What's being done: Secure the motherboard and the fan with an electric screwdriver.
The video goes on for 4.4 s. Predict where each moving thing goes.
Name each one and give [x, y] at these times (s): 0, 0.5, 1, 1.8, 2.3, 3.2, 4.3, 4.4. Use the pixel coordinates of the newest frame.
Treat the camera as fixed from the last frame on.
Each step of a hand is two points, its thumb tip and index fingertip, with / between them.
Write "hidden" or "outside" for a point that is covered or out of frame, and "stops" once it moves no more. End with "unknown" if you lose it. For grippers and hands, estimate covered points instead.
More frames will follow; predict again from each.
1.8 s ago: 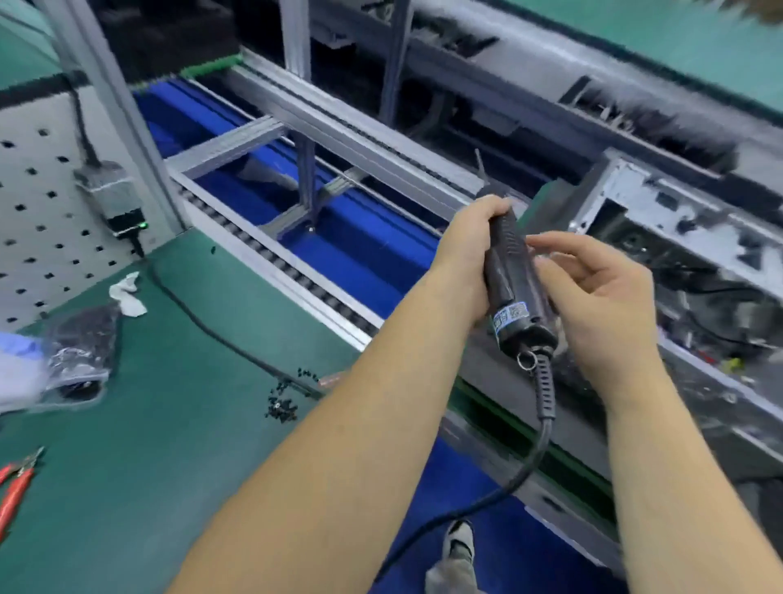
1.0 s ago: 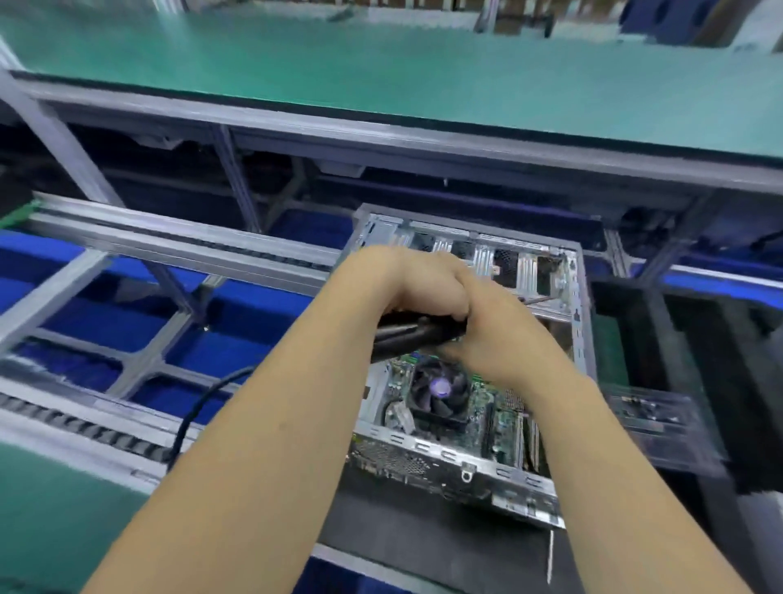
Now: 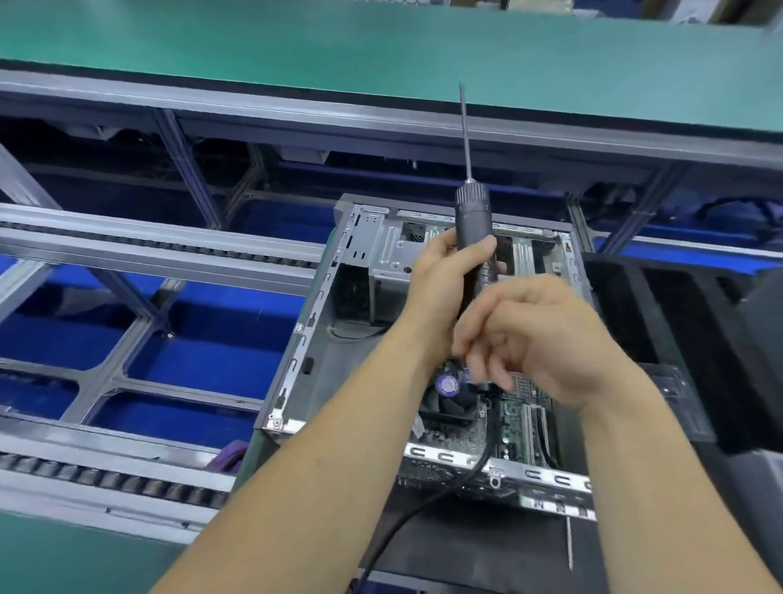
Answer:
black corded electric screwdriver: [478, 263] [508, 293] [723, 348] [700, 312] [662, 337] [671, 277] [591, 254] [593, 254]
left hand: [492, 250]/[485, 248] [502, 235]/[509, 255] [641, 287]/[634, 293] [582, 592]/[591, 592] [248, 557]/[211, 568] [381, 342]/[390, 345] [385, 341]/[386, 344] [387, 338]/[393, 342]
right hand: [475, 332]/[458, 344] [441, 397]/[453, 375] [642, 331]/[637, 298] [617, 282]/[624, 286] [581, 317]/[577, 307] [640, 240]/[651, 248] [568, 221]/[576, 237] [570, 221]/[580, 237]

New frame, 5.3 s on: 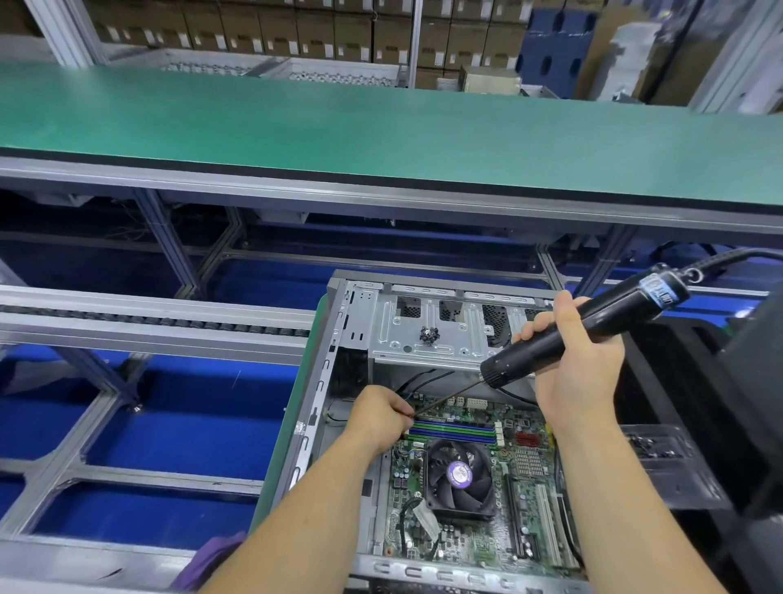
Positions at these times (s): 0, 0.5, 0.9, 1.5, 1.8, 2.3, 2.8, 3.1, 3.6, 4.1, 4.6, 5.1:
black corded electric screwdriver: [582, 327] [581, 333] [580, 337] [576, 336] [567, 332] [495, 316] [429, 321] [418, 327] [412, 328] [435, 326] [432, 325] [423, 325]
small screw: [414, 418] [415, 418] [413, 418] [415, 417] [412, 419] [400, 421] [398, 434] hidden hidden hidden [397, 442] hidden
left hand: [408, 426]/[412, 419] [407, 426]/[411, 418] [404, 427]/[407, 421] [406, 418]/[409, 414] [402, 419]/[409, 417] [395, 426]/[399, 424] [391, 442]/[392, 438] [391, 443]/[393, 443] [393, 442]/[395, 441] [385, 435]/[395, 434] [363, 446]/[363, 428] [378, 409]/[391, 416]
right hand: [554, 297]/[565, 307] [552, 302]/[563, 314] [553, 308]/[564, 317] [546, 312]/[556, 315] [525, 313]/[537, 313] [444, 311]/[461, 304] [381, 328]/[406, 319] [373, 336]/[393, 319] [364, 343]/[383, 326] [395, 329]/[410, 332] [392, 328]/[409, 332] [383, 333]/[401, 338]

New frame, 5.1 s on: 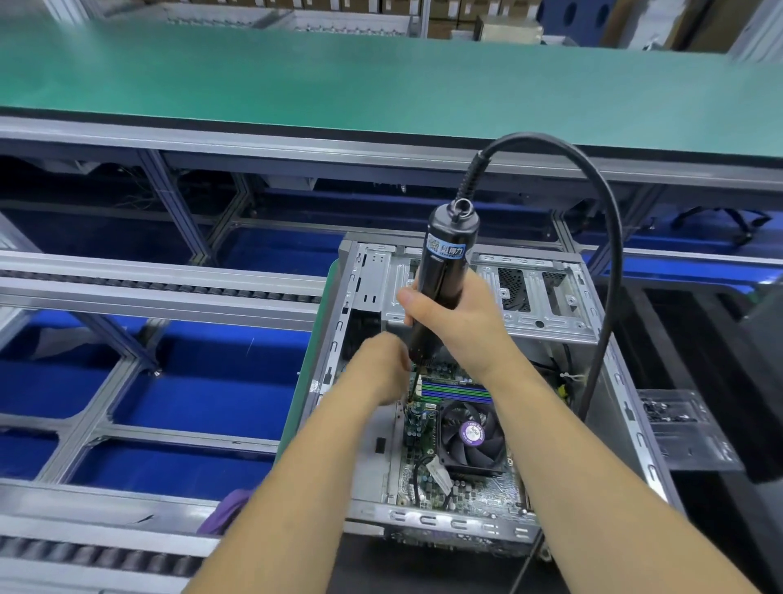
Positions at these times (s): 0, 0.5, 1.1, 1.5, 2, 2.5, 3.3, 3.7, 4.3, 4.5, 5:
black corded electric screwdriver: [439, 284] [431, 290] [439, 288] [656, 288] [731, 349] [616, 305] [693, 279] [691, 281] [714, 294] [698, 294] [720, 282]
small screw: hidden hidden hidden hidden hidden hidden [461, 346] [443, 369] [447, 376] [460, 389] [518, 399]
left hand: [391, 371]/[405, 377] [355, 298]/[350, 285] [343, 311]/[346, 289] [382, 315]/[382, 306] [450, 315]/[451, 316] [435, 285]/[448, 298] [452, 353]/[460, 351] [435, 377]/[443, 372] [441, 383]/[448, 378] [449, 392]/[453, 397] [521, 400]/[520, 390]
right hand: [398, 292]/[416, 299] [388, 300]/[407, 304] [392, 298]/[414, 301] [635, 238]/[627, 256] [750, 303]/[710, 315] [577, 273]/[600, 284] [659, 239]/[673, 254] [680, 232]/[664, 255] [689, 249]/[677, 265] [655, 258]/[644, 267] [667, 262]/[662, 264]

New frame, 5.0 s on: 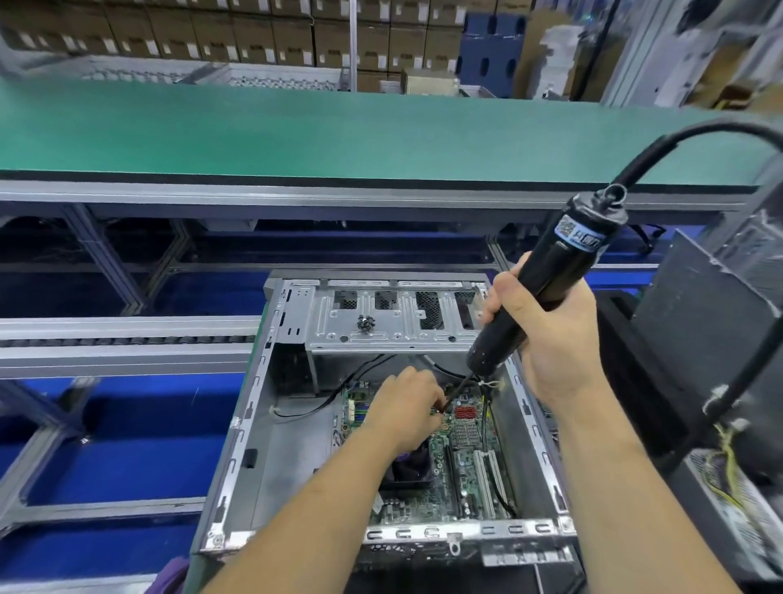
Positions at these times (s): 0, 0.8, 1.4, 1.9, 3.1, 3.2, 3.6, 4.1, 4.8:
black corded electric screwdriver: [541, 289] [511, 310] [492, 317] [487, 319] [553, 291] [555, 290] [549, 289] [547, 289] [556, 288]
left hand: [442, 412]/[443, 402] [425, 415]/[405, 430] [426, 414]/[411, 428] [426, 416]/[405, 433] [359, 319]/[366, 321] [361, 319]/[368, 321] [364, 320]/[371, 318] [355, 312]/[370, 314] [364, 300]/[374, 303]
right hand: [495, 277]/[509, 278] [470, 303]/[490, 306] [452, 315]/[465, 322] [444, 322]/[460, 329] [522, 274]/[519, 290] [525, 272]/[521, 289] [518, 271]/[514, 290] [521, 267]/[512, 286] [535, 264]/[527, 281]

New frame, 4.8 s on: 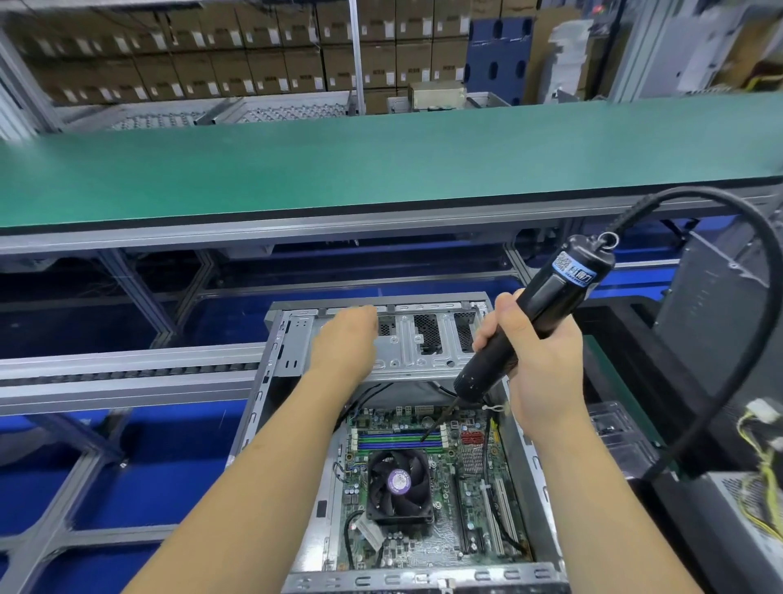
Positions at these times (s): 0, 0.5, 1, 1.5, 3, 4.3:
black corded electric screwdriver: [532, 320] [596, 304] [592, 308] [591, 308] [611, 310] [598, 306]
left hand: [357, 330]/[368, 332] [416, 421]/[419, 420] [424, 420]/[429, 412] [418, 419]/[422, 411] [419, 416]/[425, 410] [428, 414]/[439, 403]
right hand: [505, 298]/[505, 312] [572, 269]/[567, 288] [569, 273]/[568, 291] [568, 270]/[564, 288] [593, 275]/[584, 286] [562, 273]/[565, 294]

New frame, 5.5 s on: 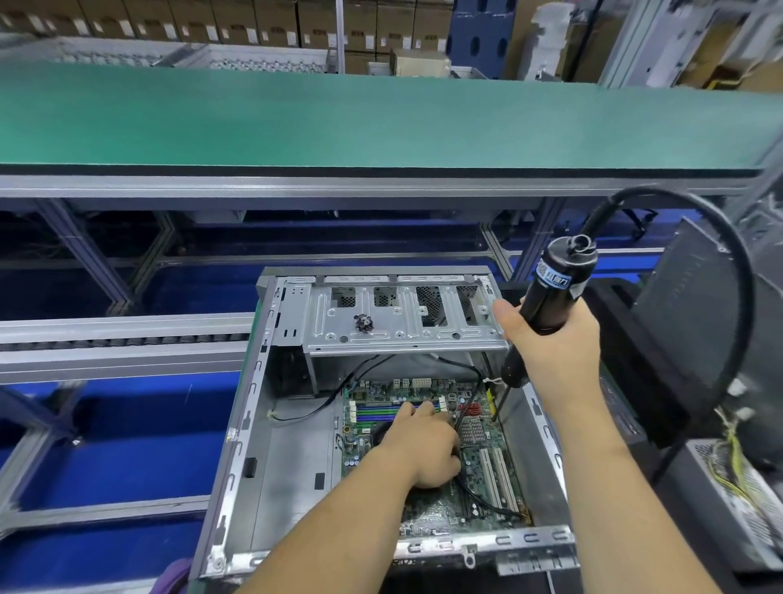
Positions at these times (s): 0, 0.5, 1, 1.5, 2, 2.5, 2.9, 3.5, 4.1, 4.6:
black corded electric screwdriver: [548, 311] [547, 313] [543, 315] [531, 317] [520, 319] [520, 322] [524, 331] [580, 319] [531, 320] [525, 309]
left hand: [455, 456]/[449, 455] [456, 455]/[449, 451] [457, 454]/[449, 452] [458, 456]/[449, 452] [459, 456]/[449, 454] [455, 455]/[447, 454] [457, 456]/[458, 444] [335, 322]/[345, 296] [346, 317]/[360, 326] [383, 324]/[384, 332]
right hand: [497, 308]/[518, 312] [497, 307]/[520, 310] [494, 312]/[514, 314] [482, 315]/[509, 314] [474, 319]/[497, 322] [475, 322]/[495, 326] [476, 337]/[497, 332] [533, 313]/[541, 322] [488, 310]/[500, 320] [478, 299]/[493, 310]

